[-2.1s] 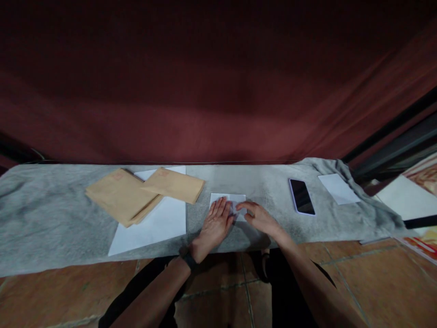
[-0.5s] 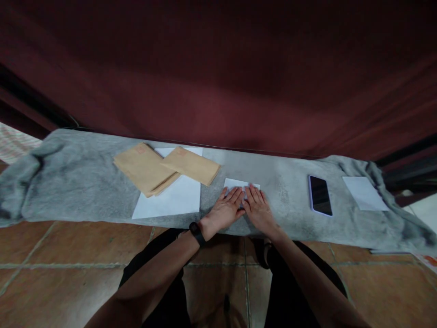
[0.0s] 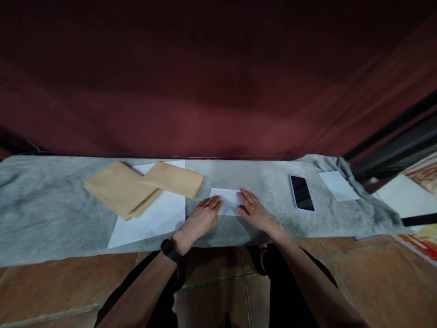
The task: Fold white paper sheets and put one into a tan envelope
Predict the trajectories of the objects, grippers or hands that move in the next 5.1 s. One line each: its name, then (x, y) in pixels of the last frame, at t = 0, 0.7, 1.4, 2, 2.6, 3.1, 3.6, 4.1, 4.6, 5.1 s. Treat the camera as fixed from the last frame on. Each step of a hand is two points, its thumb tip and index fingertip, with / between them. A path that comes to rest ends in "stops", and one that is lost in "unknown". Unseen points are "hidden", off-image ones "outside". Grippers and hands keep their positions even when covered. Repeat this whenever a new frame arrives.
tan envelope: (173, 179) (173, 179) (173, 179) (173, 179) (173, 179) (172, 177) (193, 184) (205, 193) (208, 193) (212, 199)
left hand: (213, 214)/(223, 204) (217, 200)/(215, 192) (225, 209)/(228, 201) (233, 216)/(232, 199) (228, 213)/(221, 198) (196, 195)/(199, 192) (216, 205)/(221, 201) (215, 208)/(217, 179) (218, 204)/(218, 177) (221, 212)/(228, 187)
right hand: (237, 210)/(237, 194) (242, 203)/(240, 208) (247, 202)/(247, 203) (230, 207)/(231, 194) (239, 201)/(246, 189) (225, 195)/(223, 187) (216, 194)/(213, 193) (233, 193)/(227, 191) (244, 181)/(239, 181) (231, 192)/(227, 194)

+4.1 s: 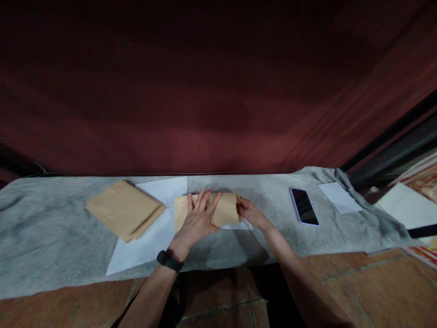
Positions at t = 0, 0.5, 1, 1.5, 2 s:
folded white paper sheet: (236, 224) (236, 224) (236, 224) (233, 216) (235, 211)
tan envelope: (208, 210) (211, 210) (215, 216) (192, 210) (197, 211)
left hand: (218, 225)/(219, 195) (221, 221)/(220, 193) (224, 230)/(231, 203) (199, 220)/(200, 191) (204, 225)/(204, 193)
right hand: (236, 209)/(230, 207) (246, 197)/(241, 196) (233, 209)/(229, 210) (244, 210)/(250, 211) (246, 209)/(247, 208)

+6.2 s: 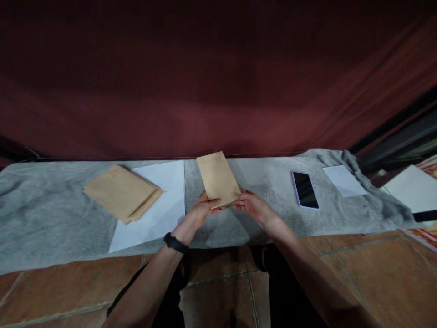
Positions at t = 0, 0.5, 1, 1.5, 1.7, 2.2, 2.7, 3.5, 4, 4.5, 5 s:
tan envelope: (218, 179) (220, 192) stops
right hand: (236, 198)/(233, 194) (234, 198)/(229, 190) (223, 209)/(221, 195) (228, 213)/(221, 200) (230, 211)/(220, 206) (235, 200)/(229, 204) (223, 203)/(217, 197) (219, 192)/(219, 179) (223, 203)/(219, 191) (227, 207)/(221, 197) (229, 212)/(225, 199)

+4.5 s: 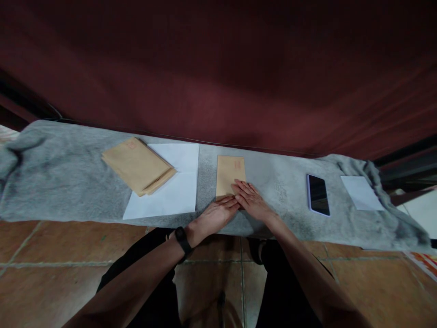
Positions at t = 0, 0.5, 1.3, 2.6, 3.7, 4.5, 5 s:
left hand: (235, 212)/(242, 208) (234, 209)/(241, 204) (233, 208)/(240, 198) (238, 186)/(239, 174) (230, 177)/(224, 166) (238, 203)/(239, 188) (238, 203)/(239, 188)

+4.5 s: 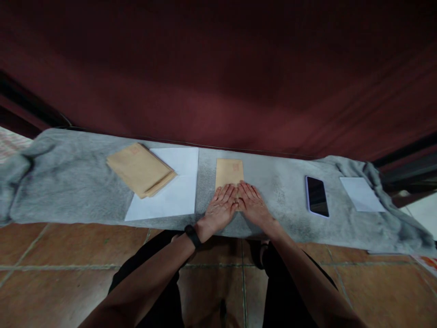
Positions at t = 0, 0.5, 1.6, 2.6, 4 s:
left hand: (236, 205)/(237, 190) (236, 204)/(238, 190) (235, 204)/(238, 192) (250, 233)/(250, 211) (227, 205)/(229, 189)
right hand: (239, 200)/(238, 187) (238, 200)/(236, 187) (236, 193)/(235, 182) (226, 184)/(227, 173) (235, 205)/(236, 190)

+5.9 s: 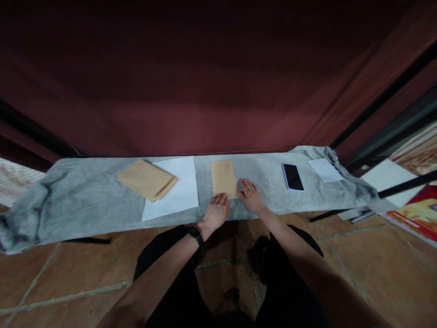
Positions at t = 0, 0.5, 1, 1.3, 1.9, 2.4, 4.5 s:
left hand: (230, 206)/(230, 197) (225, 202)/(228, 190) (233, 177)/(230, 168) (232, 174)/(228, 166) (226, 193)/(223, 182) (225, 196)/(221, 184) (218, 188)/(216, 176)
right hand: (239, 192)/(238, 184) (229, 205)/(228, 192) (229, 207)/(230, 192) (228, 207)/(230, 193) (231, 205)/(231, 192) (232, 204)/(233, 191) (231, 193)/(225, 189)

